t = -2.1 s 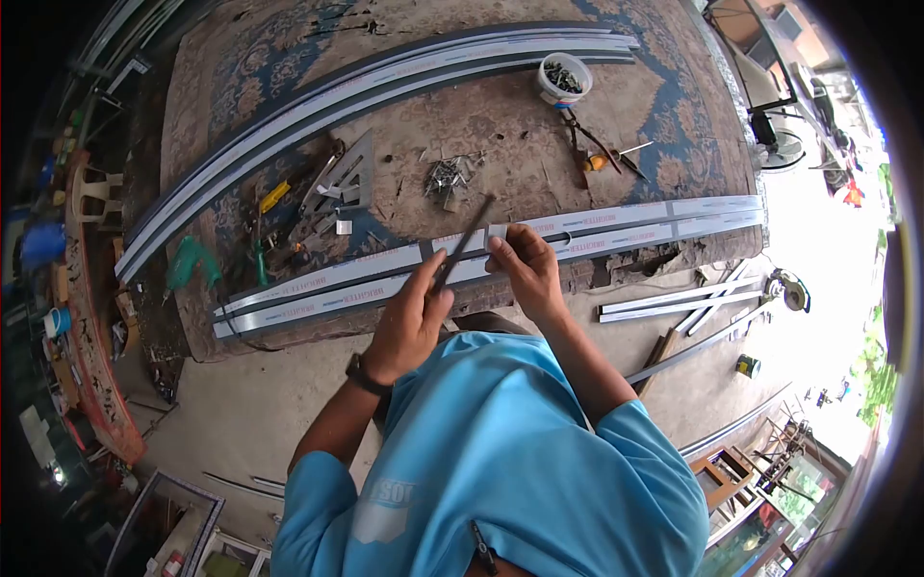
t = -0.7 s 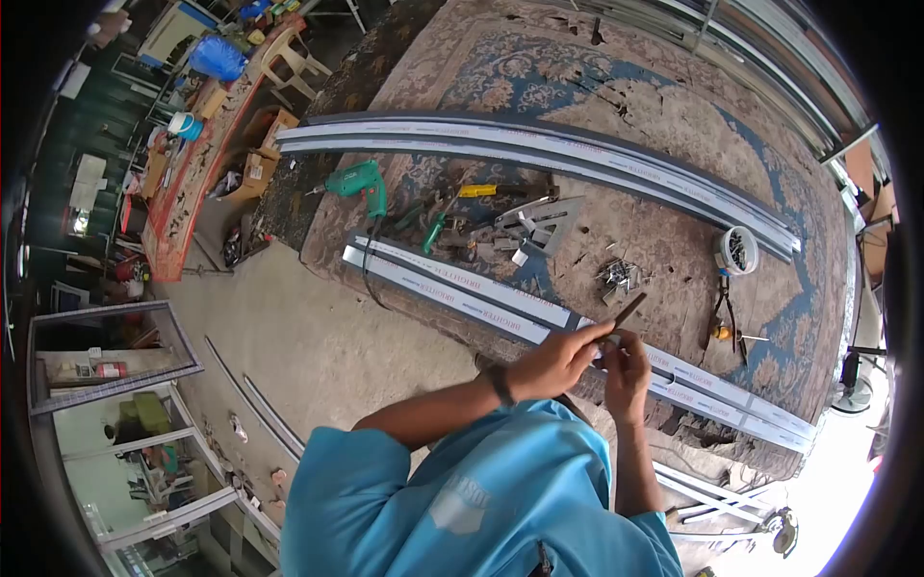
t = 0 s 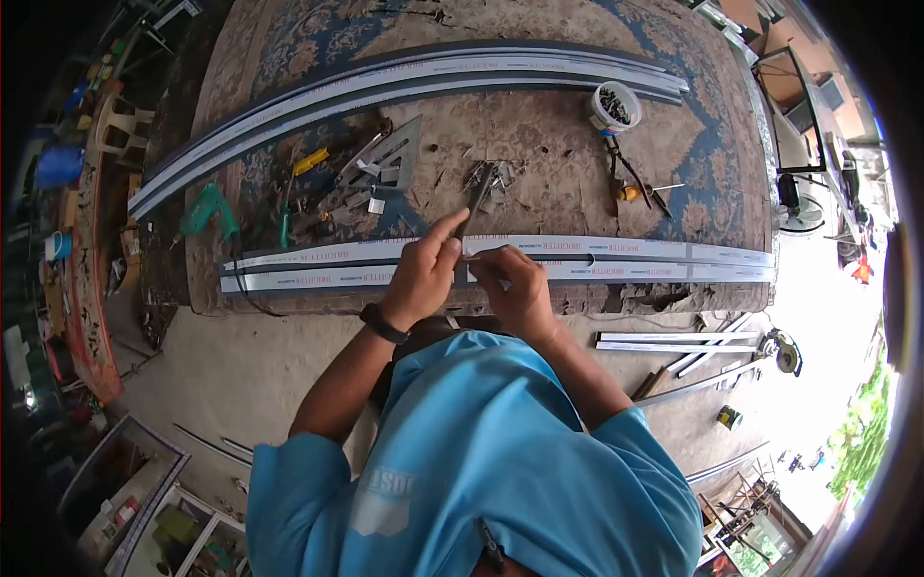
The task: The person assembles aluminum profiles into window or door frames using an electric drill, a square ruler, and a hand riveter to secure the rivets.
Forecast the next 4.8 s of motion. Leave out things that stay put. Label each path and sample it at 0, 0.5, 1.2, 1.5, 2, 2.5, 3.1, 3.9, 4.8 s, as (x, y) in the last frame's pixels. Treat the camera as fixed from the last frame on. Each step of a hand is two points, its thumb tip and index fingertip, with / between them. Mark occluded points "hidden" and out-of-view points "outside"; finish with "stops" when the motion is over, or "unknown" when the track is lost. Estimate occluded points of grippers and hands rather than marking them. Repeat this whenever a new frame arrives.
flat metal hand file: (474, 205) (515, 226) (496, 248) (489, 202) (501, 239) (412, 145) stops
green electric drill: (208, 208) (208, 208) (208, 208) (208, 208) (208, 208) (208, 208) (209, 211) (232, 260) (414, 325)
small silver aluminum bracket: (471, 260) (513, 248) (527, 236) (506, 240) (553, 228) (477, 242) (461, 274) (443, 309) (443, 310)
left hand: (455, 241)/(465, 211) (478, 272)/(500, 237) (460, 291)/(481, 257) (468, 242)/(479, 211) (470, 278)/(483, 254) (425, 207)/(428, 184) (230, 201)/(204, 203) (211, 299)/(216, 278) (408, 357)/(394, 304)
right hand: (487, 268)/(485, 259) (516, 233)/(510, 239) (514, 237)/(514, 237) (503, 249)/(507, 246) (552, 235)/(547, 230) (476, 249)/(481, 236) (461, 319)/(467, 302) (447, 322)/(450, 312) (453, 317)/(453, 310)

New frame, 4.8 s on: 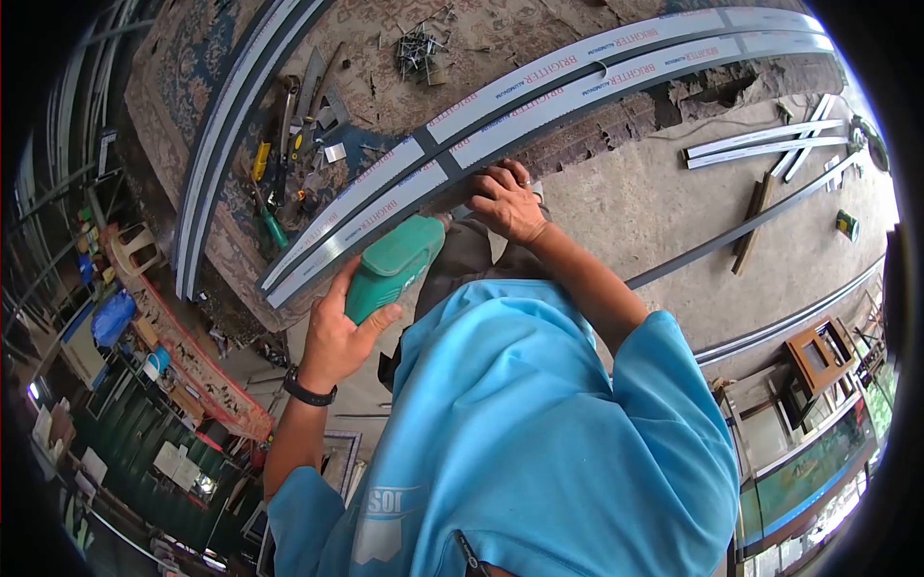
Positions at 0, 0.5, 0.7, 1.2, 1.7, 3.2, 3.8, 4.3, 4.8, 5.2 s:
green electric drill: (393, 267) (391, 251) (388, 248) (392, 261) (396, 279) (423, 268) (438, 264) (440, 268) (439, 267) (434, 274)
left hand: (398, 308)/(364, 255) (392, 291)/(369, 236) (389, 284)/(368, 240) (401, 299)/(372, 257) (408, 311)/(378, 273) (422, 313)/(388, 246) (432, 308)/(402, 243) (436, 312)/(407, 249) (440, 309)/(405, 251) (440, 319)/(401, 266)

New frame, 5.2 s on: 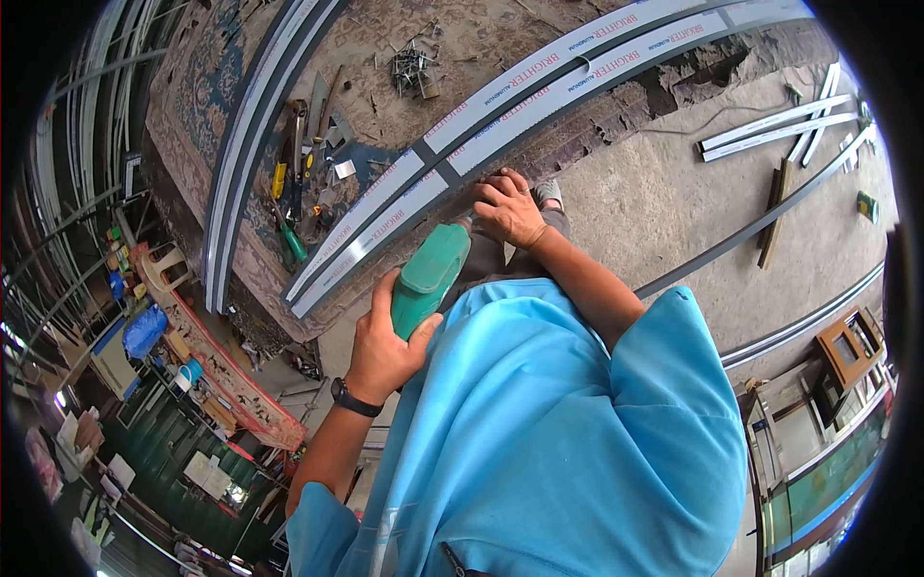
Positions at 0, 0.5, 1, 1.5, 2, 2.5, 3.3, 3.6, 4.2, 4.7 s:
green electric drill: (429, 276) (426, 279) (459, 290) (463, 269) (230, 337) (248, 273) stops
small silver aluminum bracket: (472, 215) (475, 219) (472, 217) (469, 217) (471, 215) (476, 202) (481, 122) (487, 105) (431, 125) hidden
short dark aluminum tube offcut: (429, 88) (429, 88) (429, 88) (429, 88) (429, 88) (429, 88) (429, 88) (430, 75) (424, 157) (423, 146)
left hand: (438, 319)/(399, 270) (439, 315)/(396, 270) (446, 338)/(434, 275) (434, 312)/(445, 251) (223, 381)/(223, 333) (271, 265)/(244, 268) (337, 158)/(329, 146) (424, 97)/(412, 69) (424, 173)/(401, 142) (421, 164)/(402, 132)
right hand: (481, 219)/(478, 211) (480, 220)/(476, 212) (482, 218)/(479, 210) (487, 213)/(480, 203) (480, 219)/(475, 202) (479, 200)/(483, 193) (475, 122)/(474, 134) (485, 113)/(486, 109) (437, 122)/(435, 115) (432, 96)/(436, 85)

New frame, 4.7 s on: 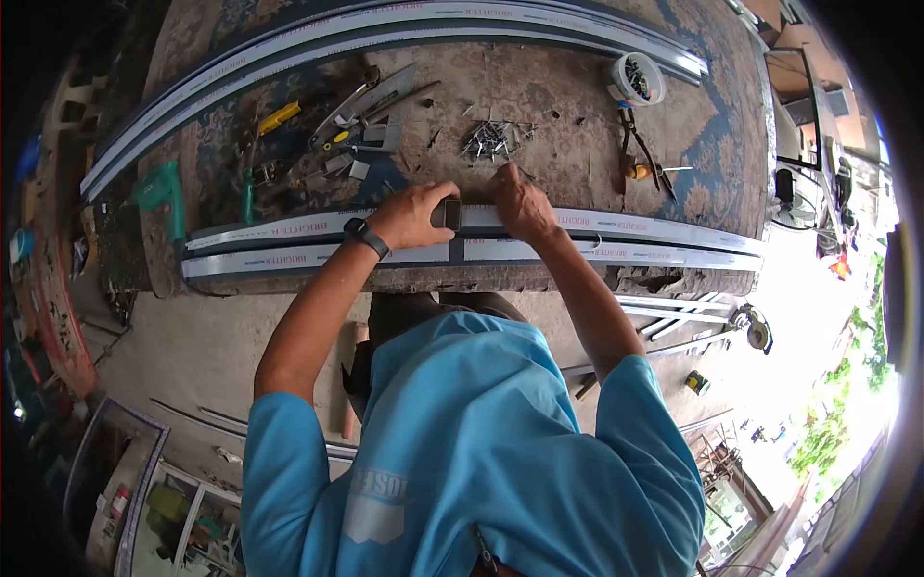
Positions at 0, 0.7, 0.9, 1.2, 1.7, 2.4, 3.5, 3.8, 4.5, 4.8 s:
short dark aluminum tube offcut: (452, 213) (454, 209) (404, 188) (422, 197) (451, 212) stops
left hand: (448, 231)/(454, 194) (450, 224)/(450, 186) (421, 207)/(407, 171) (441, 221)/(437, 182) (450, 227)/(450, 191) stops
right hand: (496, 186)/(503, 179) (487, 196)/(477, 184) (473, 232)/(465, 216) (478, 232)/(474, 216) (459, 227)/(443, 212) (457, 212)/(468, 189) (459, 220)/(467, 182) (475, 239)/(487, 180) (469, 232)/(459, 210) (468, 231)/(457, 209)

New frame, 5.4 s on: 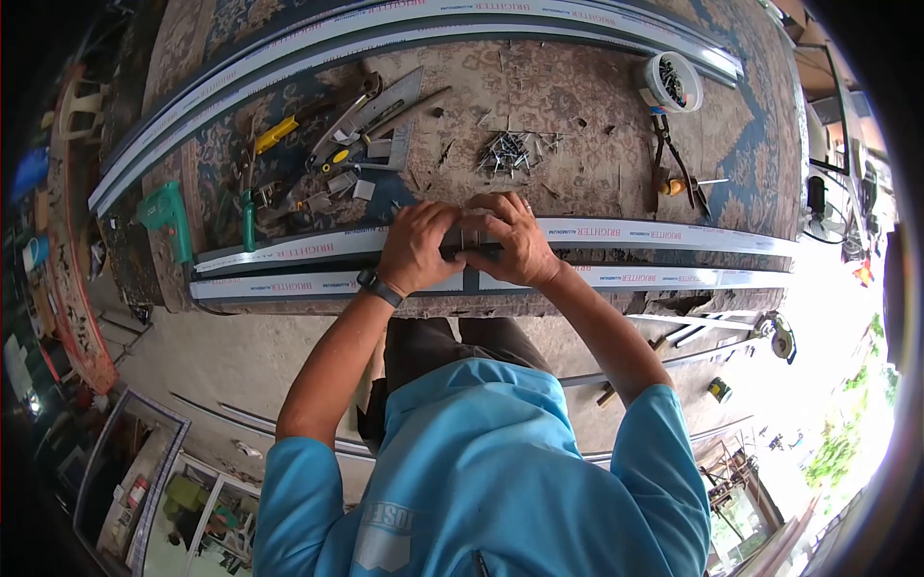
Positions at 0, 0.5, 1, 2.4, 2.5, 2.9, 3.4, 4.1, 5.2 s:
green electric drill: (165, 211) (165, 211) (165, 211) (166, 205) (164, 203) (108, 274) (441, 272) (484, 252) (456, 252)
left hand: (463, 256)/(462, 215) (465, 257)/(463, 212) (458, 255)/(464, 212) (185, 202)/(159, 211) (183, 209)/(162, 208) (119, 304)/(116, 276) (425, 350)/(397, 233) (483, 308)/(452, 211) (461, 302)/(419, 239)
right hand: (472, 256)/(465, 221) (478, 260)/(468, 236) (481, 256)/(470, 237) (481, 254)/(471, 235) (483, 257)/(472, 236) (481, 259)/(470, 241) (482, 259)/(475, 243) (482, 258)/(471, 242) (477, 258)/(467, 239)

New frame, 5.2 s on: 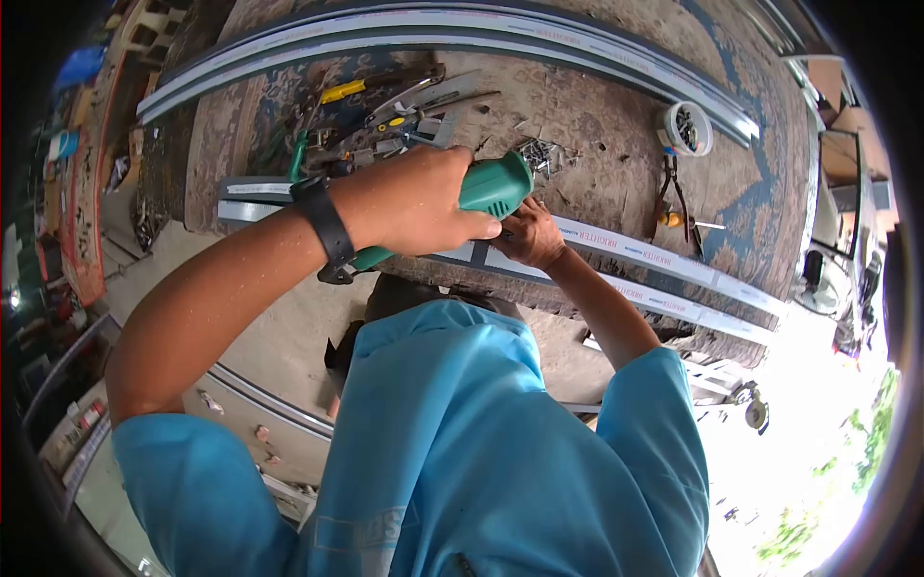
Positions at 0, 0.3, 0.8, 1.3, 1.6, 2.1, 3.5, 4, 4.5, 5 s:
green electric drill: (488, 189) (485, 191) (482, 194) (491, 200) (489, 206) (492, 208) (490, 218) (238, 122) (236, 101) (236, 101)
metal hand riveter: (404, 94) (404, 94) (404, 94) (404, 94) (404, 94) (404, 94) (404, 94) (404, 94) (404, 94) (354, 43)
left hand: (483, 228)/(458, 181) (485, 232)/(449, 191) (482, 235)/(448, 194) (490, 242)/(451, 200) (489, 247)/(450, 204) (490, 248)/(452, 203) (484, 257)/(469, 202) (220, 152)/(225, 100) (291, 99)/(286, 81) (343, 76)/(332, 73)
right hand: (490, 236)/(486, 216) (489, 237)/(484, 214) (489, 235)/(484, 216) (490, 235)/(487, 217) (490, 235)/(486, 217) (491, 234)/(486, 217) (490, 238)/(489, 218) (497, 240)/(489, 218) (559, 189)/(564, 184) (587, 185)/(589, 182)

